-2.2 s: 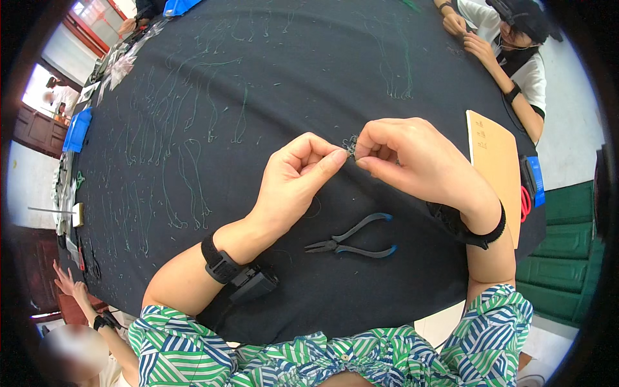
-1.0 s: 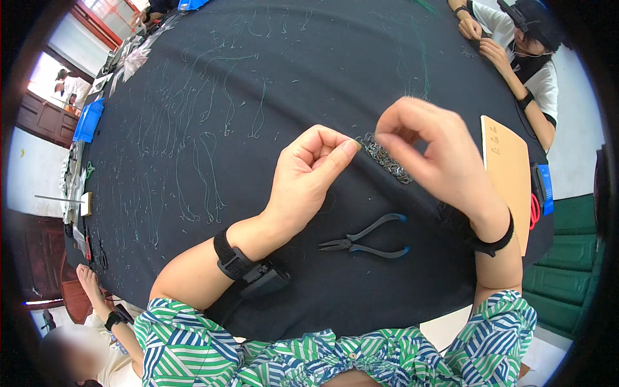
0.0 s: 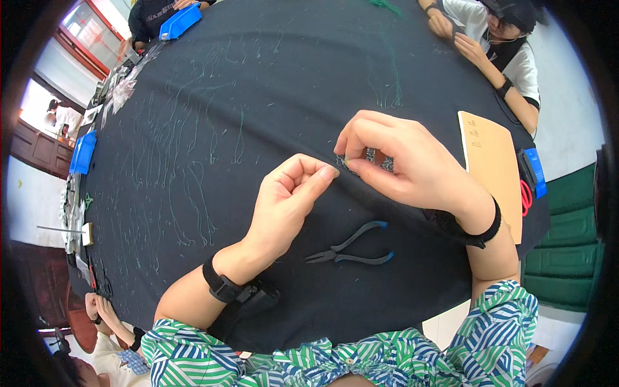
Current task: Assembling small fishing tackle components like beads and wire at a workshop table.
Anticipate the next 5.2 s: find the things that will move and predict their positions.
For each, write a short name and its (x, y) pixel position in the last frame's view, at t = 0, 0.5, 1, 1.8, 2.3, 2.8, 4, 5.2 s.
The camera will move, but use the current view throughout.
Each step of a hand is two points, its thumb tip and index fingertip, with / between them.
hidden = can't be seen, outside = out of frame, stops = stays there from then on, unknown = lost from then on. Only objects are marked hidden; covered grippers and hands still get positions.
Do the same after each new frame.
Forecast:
thin green fishing line: (344, 168) (343, 181) (338, 180) (337, 172) (339, 172) (342, 175) (374, 124) (391, 127)
small metal fishing hook: (339, 172) (341, 179) (337, 176) (334, 170) (337, 172) (336, 177) (306, 152) (338, 183)
left hand: (327, 170)/(332, 175) (335, 181)/(336, 190) (331, 179)/(328, 186) (329, 175)/(329, 181) (327, 176)/(327, 181) (328, 179)/(323, 184) (297, 153)/(295, 161) (332, 184)/(328, 189)
right hand: (358, 165)/(361, 157) (356, 181)/(360, 171) (351, 184)/(342, 168) (353, 175)/(359, 168) (355, 178)/(357, 165) (354, 167)/(352, 159) (458, 62)/(429, 61) (405, 83)/(396, 85)

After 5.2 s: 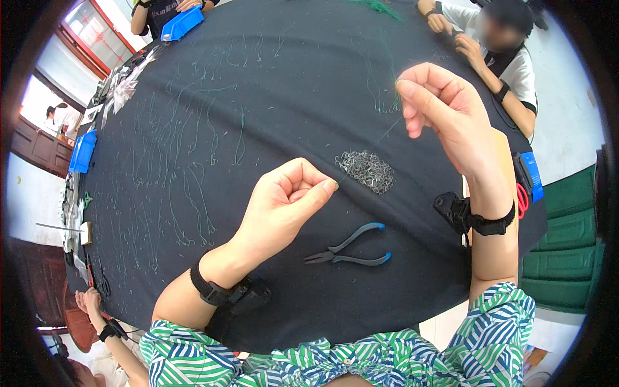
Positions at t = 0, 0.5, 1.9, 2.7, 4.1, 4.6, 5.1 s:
thin green fishing line: (389, 131) (376, 144) (348, 162) (344, 185) (345, 183) (343, 183) (332, 177)
small metal fishing hook: (337, 185) (340, 186) (354, 195) (343, 188) (340, 176) (340, 178) (327, 166)
left hand: (330, 186)/(326, 191) (333, 188)/(330, 194) (339, 198)/(341, 193) (331, 195)/(331, 194) (326, 183)/(329, 179) (323, 184)/(326, 182) (320, 171)/(321, 169)
right hand: (402, 88)/(393, 90) (400, 98)/(384, 82) (373, 165)/(347, 131) (359, 183)/(357, 175) (355, 172)/(356, 166) (356, 178)/(356, 172) (354, 179)/(357, 168)

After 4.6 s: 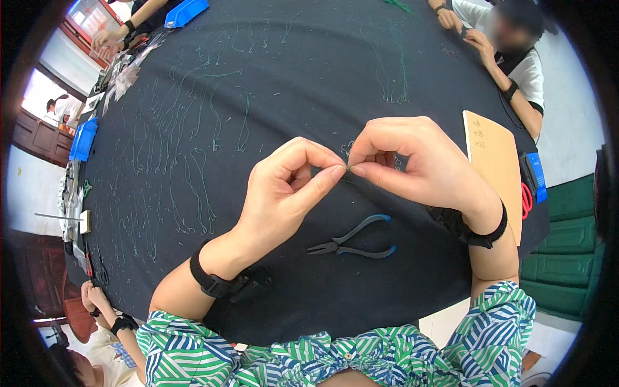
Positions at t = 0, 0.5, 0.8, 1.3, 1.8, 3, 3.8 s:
thin green fishing line: (350, 172) (339, 166) (340, 164) (333, 208) (335, 178) (330, 176) (336, 158)
small metal fishing hook: (346, 167) (333, 154) (336, 154) (331, 151) (335, 156) stops
left hand: (329, 173)/(332, 171) (326, 159)/(327, 157) (328, 157)/(329, 153) (322, 155)/(326, 157) (326, 158)/(329, 157) (326, 164)/(323, 160) (325, 165)/(319, 165)
right hand: (364, 168)/(364, 161) (361, 168)/(365, 157) (355, 171)/(361, 164) (351, 195)/(362, 185) (345, 173)/(351, 166) (353, 163)/(350, 144) (342, 152)/(347, 157)

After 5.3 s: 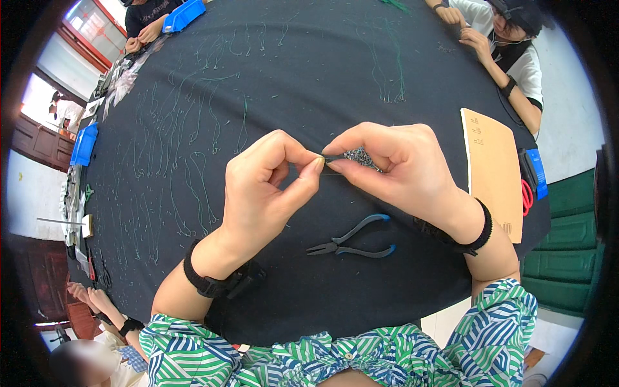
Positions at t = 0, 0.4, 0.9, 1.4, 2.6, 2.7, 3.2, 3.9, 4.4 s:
thin green fishing line: (331, 174) (331, 171) (329, 171) (326, 171) (338, 154) (341, 155) (344, 168) (345, 167) (347, 174)
small metal fishing hook: (323, 158) (326, 157) (322, 156) (321, 157) (335, 160) (338, 163) stops
left hand: (313, 164)/(306, 167) (316, 164)/(309, 164) (312, 162)/(305, 164) (312, 164)/(302, 166) (316, 163)/(317, 160) (317, 167)/(318, 162) (330, 177)/(326, 168) stops
right hand: (345, 166)/(345, 156) (345, 161)/(347, 153) (345, 164)/(346, 148) (341, 167)/(340, 158) (355, 155)/(355, 149) (352, 158)/(354, 152) (347, 164)/(347, 166) (349, 163)/(353, 165) (349, 167)/(352, 168)

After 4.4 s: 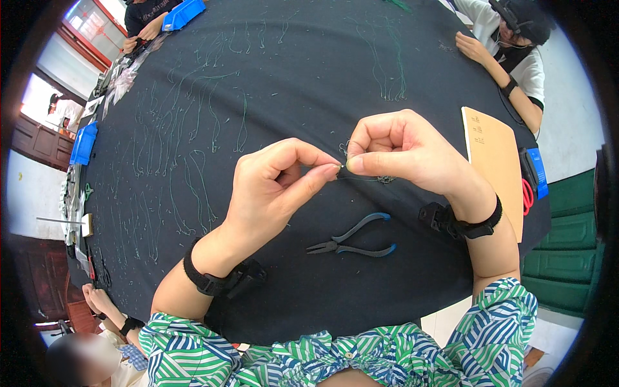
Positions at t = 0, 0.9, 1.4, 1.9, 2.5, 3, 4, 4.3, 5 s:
thin green fishing line: (348, 172) (331, 171) (335, 159) (344, 162) (345, 169) (342, 171) (344, 152) (343, 153) (341, 163)
small metal fishing hook: (340, 165) (325, 157) (326, 157) (334, 159) (343, 168) (339, 170) (339, 162) stops
left hand: (328, 172)/(325, 165) (316, 162)/(309, 165) (319, 161)/(313, 164) (327, 166)/(323, 165) (332, 174)/(328, 169) (329, 179)/(323, 176) (328, 168)/(328, 163) (328, 166)/(330, 160) (325, 166)/(324, 166)
right hand: (350, 165)/(354, 167) (348, 155)/(343, 134) (346, 158)/(351, 159) (359, 155)/(354, 136) (356, 165)/(355, 153) (356, 176)/(353, 162) (354, 150)/(359, 151) (355, 153)/(361, 155) (355, 154)/(356, 145)

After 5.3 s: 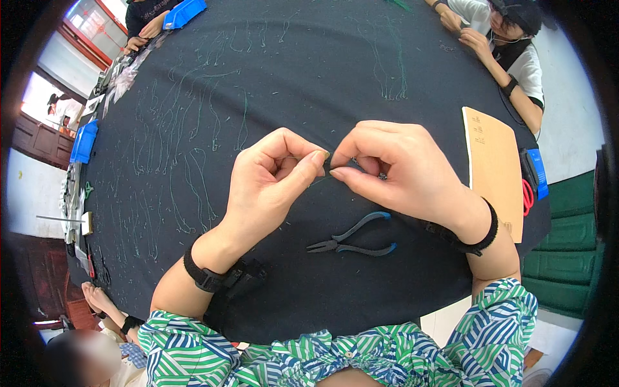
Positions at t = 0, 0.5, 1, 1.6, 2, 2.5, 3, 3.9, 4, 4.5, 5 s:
thin green fishing line: (326, 175) (333, 160) (336, 161) (332, 156) (326, 158) (324, 162) (331, 166) (324, 163) (329, 161) (329, 157) (318, 171)
small metal fishing hook: (327, 154) (331, 155) (333, 160) (328, 157) (325, 157) (321, 154) (332, 168) (323, 162) (331, 165) (331, 164) (323, 154)
left hand: (319, 157)/(318, 158) (319, 162)/(319, 161) (319, 166)/(317, 166) (317, 163)/(310, 166) (319, 160)/(311, 164) (312, 159)/(302, 163) (322, 171)/(312, 173) (317, 166)/(308, 168) (320, 172)/(310, 173) (320, 167)/(311, 169) (312, 159)/(306, 161)
right hand: (347, 173)/(352, 165) (350, 167)/(355, 164) (352, 164)/(356, 161) (344, 154)/(338, 152) (329, 162)/(331, 166) (340, 169)/(349, 163) (329, 158)/(332, 164) (344, 169)/(344, 160) (346, 161)/(346, 150) (333, 154)/(338, 156) (337, 177)/(341, 168)

